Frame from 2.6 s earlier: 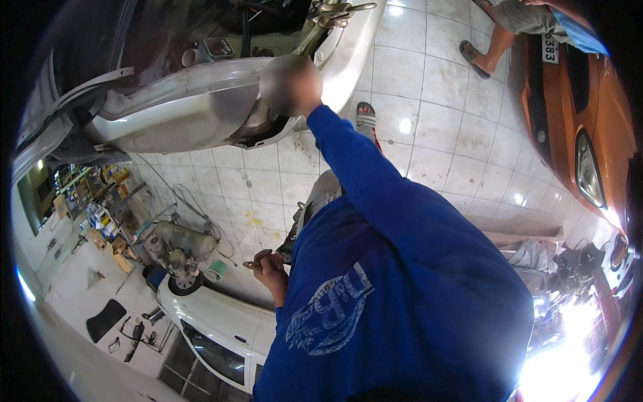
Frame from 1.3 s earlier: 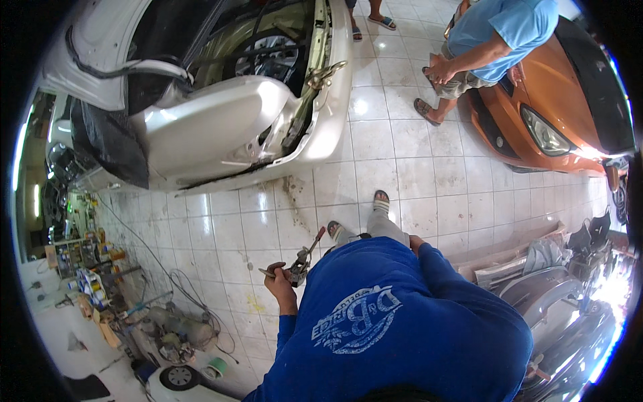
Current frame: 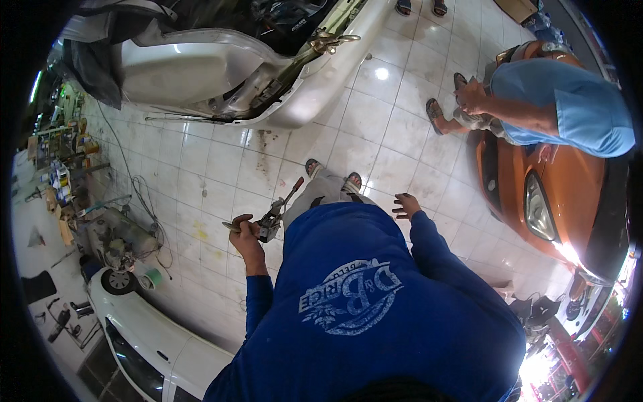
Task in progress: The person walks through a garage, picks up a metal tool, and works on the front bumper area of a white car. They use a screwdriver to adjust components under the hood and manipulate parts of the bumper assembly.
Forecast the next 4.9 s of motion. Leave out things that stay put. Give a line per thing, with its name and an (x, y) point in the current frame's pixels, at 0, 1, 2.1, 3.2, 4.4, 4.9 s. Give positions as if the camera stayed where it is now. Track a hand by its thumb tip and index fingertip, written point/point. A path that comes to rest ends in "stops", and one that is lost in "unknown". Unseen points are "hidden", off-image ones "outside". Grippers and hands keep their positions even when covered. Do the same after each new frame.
metal ratchet cable puller with red handle: (269, 224) (289, 171) (295, 174) (275, 176) (302, 189) (292, 215)
left hand: (246, 221)/(250, 216) (270, 181)/(276, 183) (275, 191)/(280, 187) (252, 194)/(254, 187) (279, 208)/(279, 201) (274, 227)/(277, 220)
right hand: (397, 195)/(396, 196) (389, 114)/(388, 119) (392, 111)/(392, 116) (390, 83)/(391, 87) (389, 87)/(390, 90) (383, 124)/(384, 125)

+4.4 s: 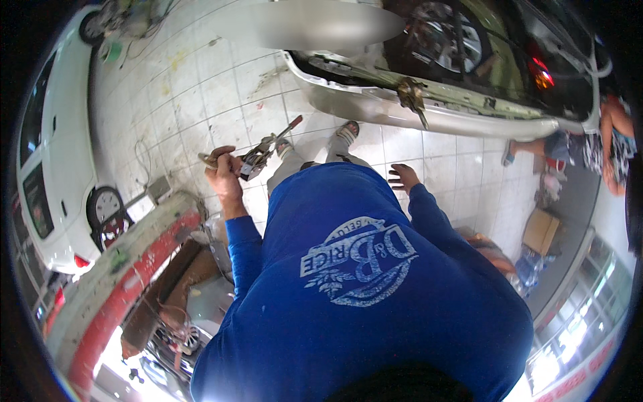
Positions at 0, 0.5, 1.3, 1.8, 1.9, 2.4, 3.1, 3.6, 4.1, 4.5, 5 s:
metal ratchet cable puller with red handle: (254, 161) (228, 165) (231, 172) (249, 165) (254, 164) (298, 162) (315, 163) (301, 192) (278, 219) (282, 217) (307, 205)
left hand: (225, 153)/(232, 149) (209, 157)/(216, 154) (216, 166)/(223, 166) (230, 162)/(237, 163) (235, 160)/(241, 161) (274, 161)/(278, 162) (297, 168)/(299, 170) (286, 204)/(292, 202) (265, 228)/(271, 226) (268, 226)/(274, 225) (293, 221)/(299, 220)
right hand: (393, 165)/(391, 166) (356, 176)/(356, 176) (343, 195)/(342, 193) (362, 184)/(361, 183) (377, 172)/(375, 171) (425, 101)/(416, 100) (423, 85)/(398, 90) (434, 89)/(409, 92) (446, 108)/(425, 107) (445, 116)/(425, 115) (427, 90)/(406, 91)

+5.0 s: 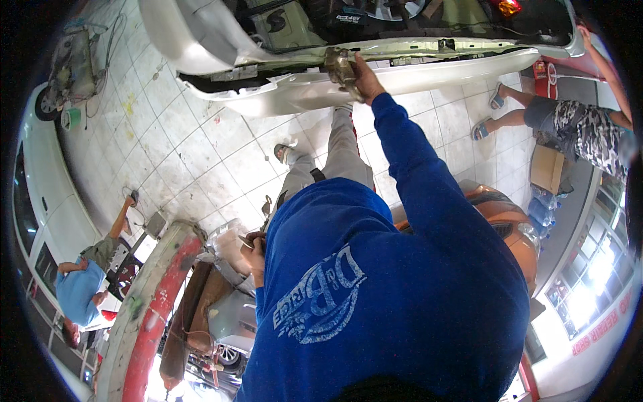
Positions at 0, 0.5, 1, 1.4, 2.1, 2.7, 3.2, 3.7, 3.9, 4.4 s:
metal ratchet cable puller with red handle: (266, 218) hidden hidden hidden hidden (289, 256) (266, 277) (227, 289) (215, 290) (178, 313)
left hand: (257, 238)/(263, 235) (290, 225)/(296, 222) (299, 221)/(305, 219) (304, 220)/(310, 217) (302, 240)/(308, 236) (286, 267)/(289, 260) (257, 292)/(258, 286) (216, 306)/(213, 299) (203, 306)/(203, 299) (169, 314)/(170, 310)
right hand: (358, 54)/(337, 62) (344, 68)/(328, 72) (344, 68)/(331, 75) (350, 72)/(341, 74) (360, 78)/(350, 77) (376, 91)/(368, 82) (340, 131)/(340, 127) (251, 160)/(254, 155) (249, 160)/(255, 154) (227, 211)/(220, 201)

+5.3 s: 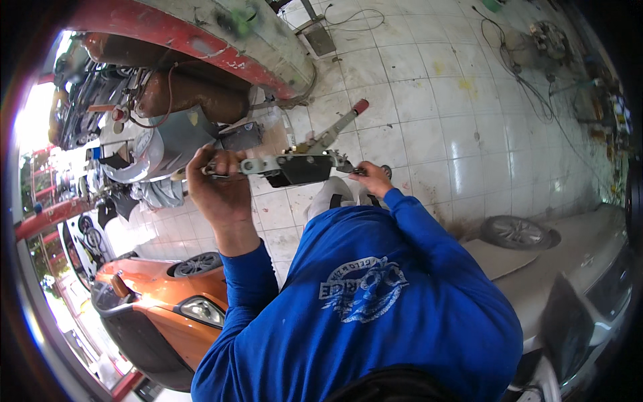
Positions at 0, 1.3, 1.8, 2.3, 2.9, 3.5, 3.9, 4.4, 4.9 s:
metal ratchet cable puller with red handle: (301, 166) (341, 100) (339, 82) (332, 83) (371, 121) (346, 136) (338, 141) stops
left hand: (199, 156)/(211, 151) (344, 155)/(349, 146) (346, 96)/(325, 107) (331, 67)/(315, 74) (351, 116)/(352, 113) (310, 146)/(319, 146) (308, 126)/(308, 134) (301, 99)/(305, 98) (297, 94)/(300, 94)
right hand: (352, 175)/(357, 171) outside/(328, 0) (323, 45)/(328, 50) (305, 60)/(310, 64) (335, 70)/(340, 73) (335, 84)/(338, 85) (317, 56)/(318, 59) (315, 58)/(315, 62) (317, 42)/(316, 46)

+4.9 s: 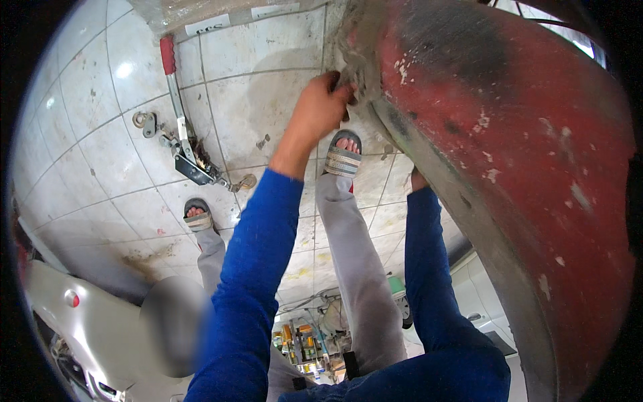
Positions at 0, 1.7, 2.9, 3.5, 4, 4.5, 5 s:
metal ratchet cable puller with red handle: (193, 163) (193, 163) (261, 163) (276, 175) (299, 143) stops
dirty khaki webbing strap: (356, 65) (335, 106) (338, 115) (351, 117) (349, 115) (347, 112) (344, 112)
left hand: (354, 85)/(349, 85) (193, 184)/(193, 184) (339, 186)/(339, 161) (355, 189)/(346, 168) (389, 162)/(369, 144) stops
right hand: (445, 146)/(438, 133) (364, 137)/(356, 134) (371, 142)/(356, 138) (381, 150)/(370, 142) (381, 153)/(372, 137) (387, 152)/(373, 138) (387, 154)/(373, 139)

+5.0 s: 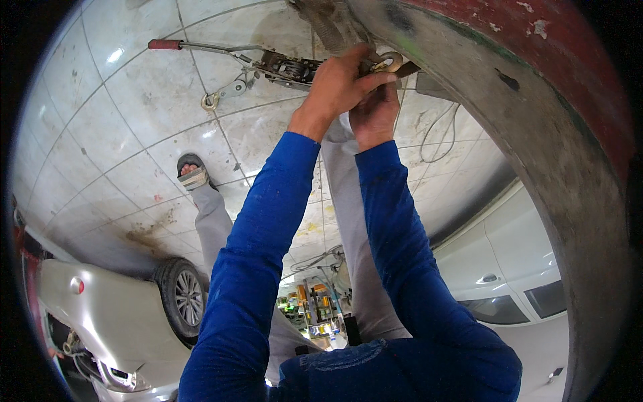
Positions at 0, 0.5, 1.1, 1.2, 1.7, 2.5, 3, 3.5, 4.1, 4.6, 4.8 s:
metal ratchet cable puller with red handle: (287, 68) (276, 71) (290, 132) (296, 133) (301, 142) (301, 127) (305, 130) (305, 130) (305, 130) (313, 161) (348, 232)
dirty khaki webbing strap: (335, 27) (351, 28) (323, 33) (315, 40) (311, 38) (311, 38) (311, 38) (311, 38) hidden hidden hidden
left hand: (392, 78)/(368, 59) (378, 54)/(357, 43) (351, 66)/(327, 72) (341, 69)/(322, 77) (263, 167)/(258, 149) (295, 215)/(287, 203) (185, 313)/(183, 299) (206, 332)/(204, 322) (315, 200)/(303, 199) (298, 177)/(290, 179) (313, 234)/(310, 230)
right hand: (392, 75)/(374, 59) (415, 65)/(403, 52) (330, 115)/(325, 104) (328, 116)/(323, 107) (312, 118)/(317, 121) (316, 256)/(318, 232) (409, 301)/(418, 289) (347, 321)/(352, 305) (336, 299)/(348, 285) (338, 297)/(346, 287) (335, 297)/(343, 287)

